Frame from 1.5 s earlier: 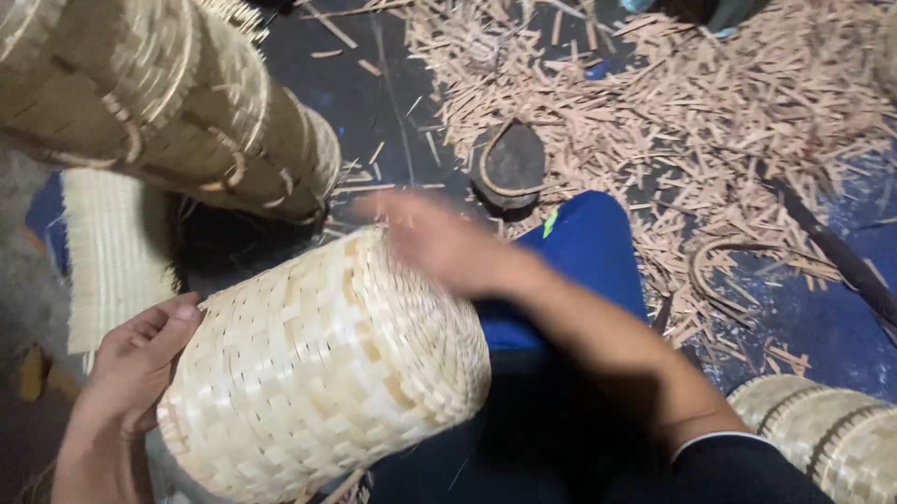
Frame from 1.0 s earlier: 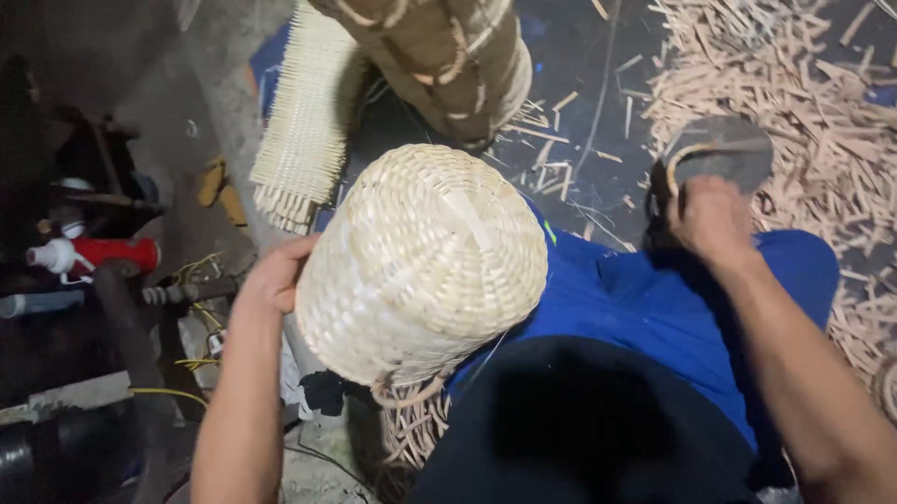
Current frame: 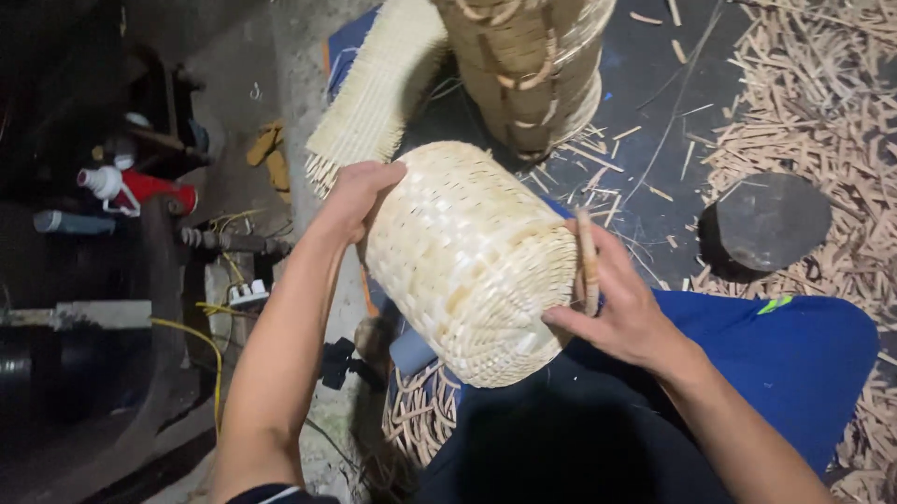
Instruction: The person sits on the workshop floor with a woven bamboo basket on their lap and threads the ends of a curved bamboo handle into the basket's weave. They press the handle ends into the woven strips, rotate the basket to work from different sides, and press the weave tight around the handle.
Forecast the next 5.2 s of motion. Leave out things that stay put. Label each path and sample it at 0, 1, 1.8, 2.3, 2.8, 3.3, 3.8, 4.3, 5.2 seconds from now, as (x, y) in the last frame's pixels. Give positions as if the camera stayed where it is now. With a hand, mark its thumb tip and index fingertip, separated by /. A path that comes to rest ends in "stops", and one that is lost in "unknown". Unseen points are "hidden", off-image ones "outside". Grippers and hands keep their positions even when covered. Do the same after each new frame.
woven bamboo basket: (469, 263) (592, 275) (582, 266) (599, 264) (618, 260) (612, 249) stops
curved bamboo handle: (587, 259) (773, 162) (637, 119) (690, 116) (722, 109) (724, 85) (780, 86) (744, 105) (698, 126)
left hand: (402, 169)/(403, 179) (579, 156)/(545, 164) (564, 154)/(547, 153) (614, 242)/(586, 131) (600, 206)/(582, 146) (604, 281)/(583, 228) (623, 285)/(587, 227) (625, 288)/(590, 225) (607, 313)/(581, 268)
right hand: (548, 318)/(563, 238) (769, 203)/(775, 212) (647, 133)/(620, 119) (686, 132)/(663, 115) (719, 122)/(697, 107) (730, 90)/(711, 88) (779, 87)/(765, 85) (728, 119)/(709, 114) (691, 139)/(676, 137)

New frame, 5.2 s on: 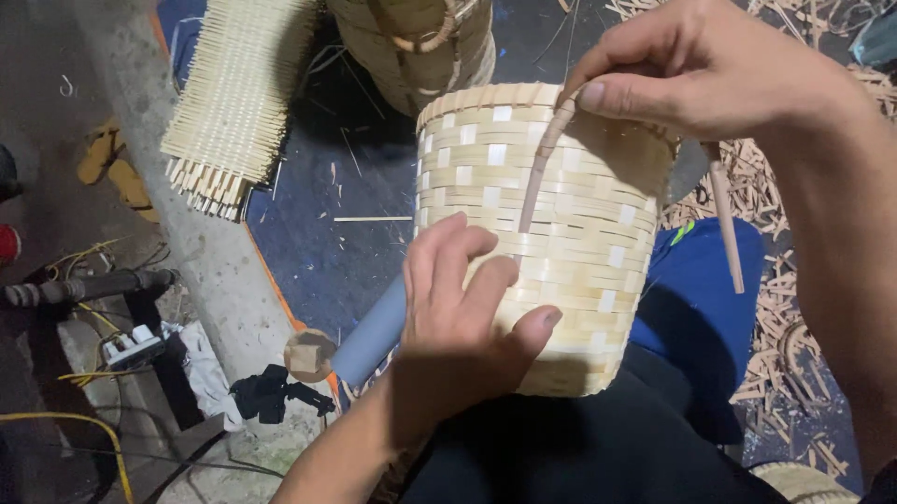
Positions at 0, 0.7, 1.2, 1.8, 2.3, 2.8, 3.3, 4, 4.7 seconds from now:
woven bamboo basket: (541, 238) (548, 240) (513, 263) (507, 252) (510, 250) (524, 252) (533, 257) (538, 257) (561, 251)
curved bamboo handle: (596, 87) (582, 114) (539, 104) (500, 115) (508, 108) (529, 92) (496, 80) (516, 99) (545, 101)
left hand: (548, 313)/(510, 271) (552, 312)/(503, 270) (477, 157)/(478, 95) (463, 105)/(468, 94) (476, 98)/(489, 78) (490, 84)/(516, 80) (450, 77)/(511, 95) (471, 91)/(523, 94) (507, 95)/(552, 75)
right hand: (589, 100)/(572, 97) (577, 135)/(555, 120) (643, 149)/(586, 90) (532, 243)/(518, 134) (537, 237)/(526, 131) (550, 138)/(561, 112) (518, 117)/(527, 89) (541, 134)/(558, 105) (560, 140)/(585, 111)

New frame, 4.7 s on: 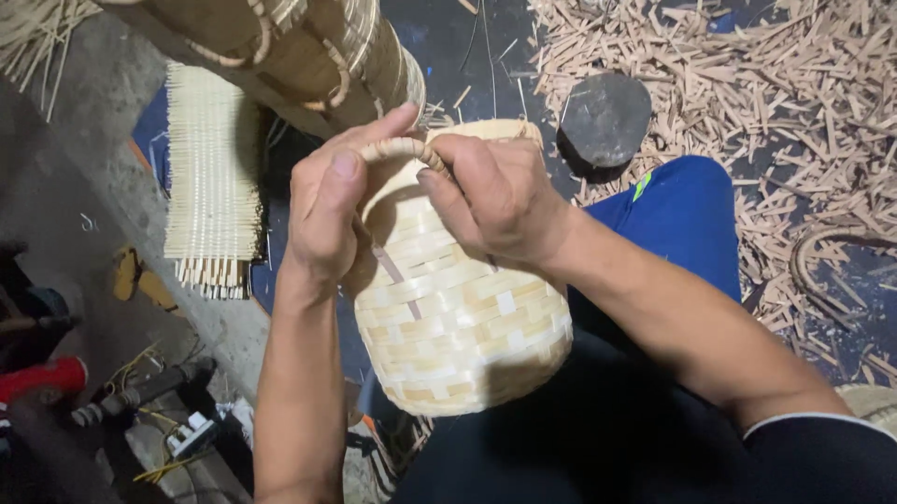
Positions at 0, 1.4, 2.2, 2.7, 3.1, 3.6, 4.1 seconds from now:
woven bamboo basket: (460, 273) (465, 263) (459, 263) (463, 258) (455, 247) (436, 283) (535, 224)
curved bamboo handle: (397, 147) (373, 131) (413, 130) (422, 136) (423, 136) (377, 177) (415, 223)
left hand: (350, 158)/(404, 118) (509, 309)/(476, 263) (521, 349)/(492, 306) (538, 343)/(494, 305) (539, 330)/(488, 293) (357, 202)/(332, 150) (431, 249)/(389, 194)
right hand: (427, 173)/(432, 146) (390, 137)/(413, 131) (438, 146)/(458, 155) (443, 154)/(462, 159) (461, 164)/(481, 171) (510, 123)/(502, 115) (557, 164)/(532, 92)

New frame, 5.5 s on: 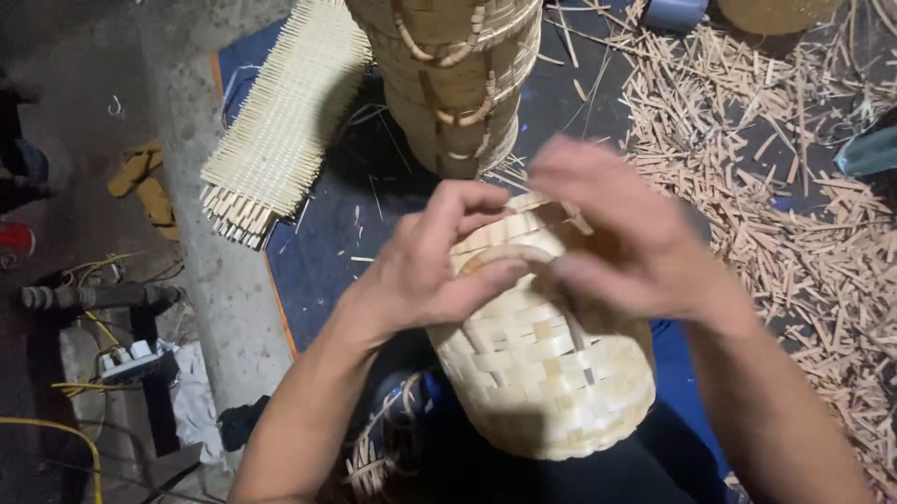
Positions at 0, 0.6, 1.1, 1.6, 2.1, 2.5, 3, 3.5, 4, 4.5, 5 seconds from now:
woven bamboo basket: (544, 333) (551, 315) (554, 317) (561, 310) (577, 302) (584, 312) (582, 316) (577, 311) (575, 302) (576, 305) (576, 277)
curved bamboo handle: (507, 253) (555, 214) (580, 208) (592, 207) (598, 199) (584, 222) (578, 226) (581, 212) (559, 208) (574, 212) (546, 187)
left hand: (513, 261)/(490, 183) (535, 233)/(538, 190) (564, 225)/(576, 188) (542, 251)/(565, 179) (534, 278)/(571, 197) (540, 287)/(569, 219) (540, 294)/(572, 227) (576, 258)/(588, 159) (538, 219)/(545, 185) (560, 223)/(568, 187) (522, 200)/(527, 174)
right hand: (551, 263)/(529, 187) (576, 222)/(569, 185) (609, 214)/(601, 185) (637, 215)/(623, 185) (647, 216)/(621, 191) (586, 233)/(570, 211) (591, 235)/(570, 210) (621, 195)/(591, 172) (623, 291)/(611, 176) (614, 279)/(625, 185) (664, 187)/(652, 133)

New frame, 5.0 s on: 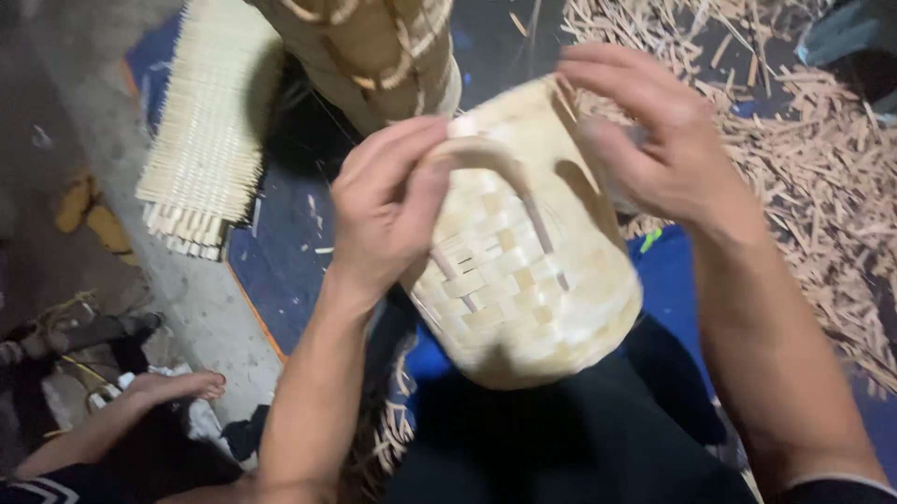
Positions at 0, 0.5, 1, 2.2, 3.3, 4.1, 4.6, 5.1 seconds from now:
woven bamboo basket: (519, 238) (593, 241) (596, 247) (576, 240) (575, 232) (479, 252) (490, 252) (491, 254)
curved bamboo handle: (469, 148) (502, 245) (506, 245) (473, 256) (476, 245) (460, 139) (471, 134) (475, 137)
left hand: (447, 167)/(447, 137) (510, 257)/(501, 209) (531, 245)/(525, 228) (496, 258)/(494, 237) (495, 239)/(468, 195) (434, 129)/(447, 118) (439, 142)/(460, 102) (437, 146)/(458, 109)
right hand: (593, 126)/(572, 68) (618, 222)/(604, 146) (612, 233)/(605, 161) (625, 275)/(657, 182) (628, 264)/(654, 184) (531, 129)/(516, 109) (508, 162)/(509, 132) (529, 137)/(523, 133)

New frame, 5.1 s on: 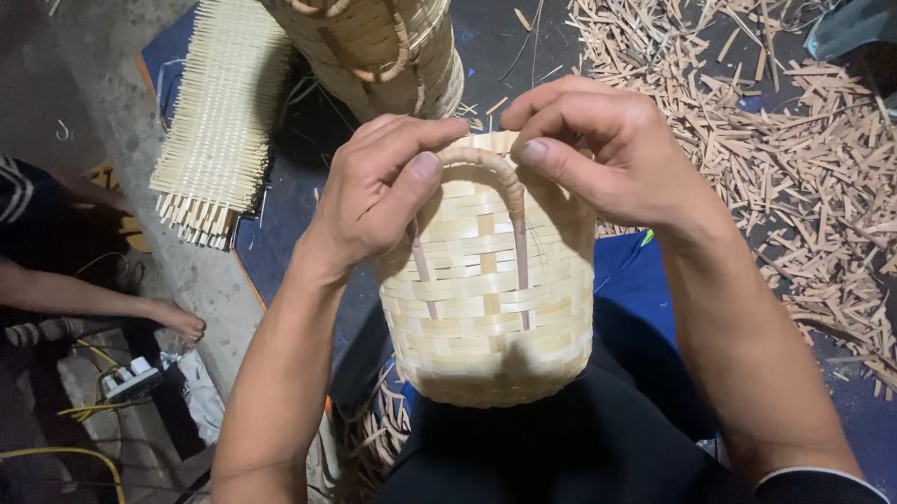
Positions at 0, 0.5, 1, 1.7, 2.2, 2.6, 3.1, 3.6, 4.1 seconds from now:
woven bamboo basket: (486, 273) (496, 268) (503, 277) (513, 272) (524, 257) (538, 255) (533, 253) (528, 246) (526, 245)
curved bamboo handle: (471, 155) (494, 142) (485, 141) (422, 128) (451, 94) (453, 91) (453, 87) (438, 83) (435, 82)
left hand: (432, 164)/(454, 126) (450, 158)/(475, 116) (443, 149)/(495, 137) (372, 139)/(442, 134) (546, 269)/(529, 227) (552, 269)/(538, 224) (549, 259)/(539, 215) (546, 254)/(532, 216) (544, 252)/(528, 214)
right hand: (527, 155)/(522, 151) (518, 160)/(539, 138) (502, 192)/(538, 159) (423, 147)/(469, 128) (458, 106)/(488, 115) (447, 100)/(491, 117) (448, 96)/(490, 119) (435, 92)/(478, 113) (434, 95)/(480, 109)

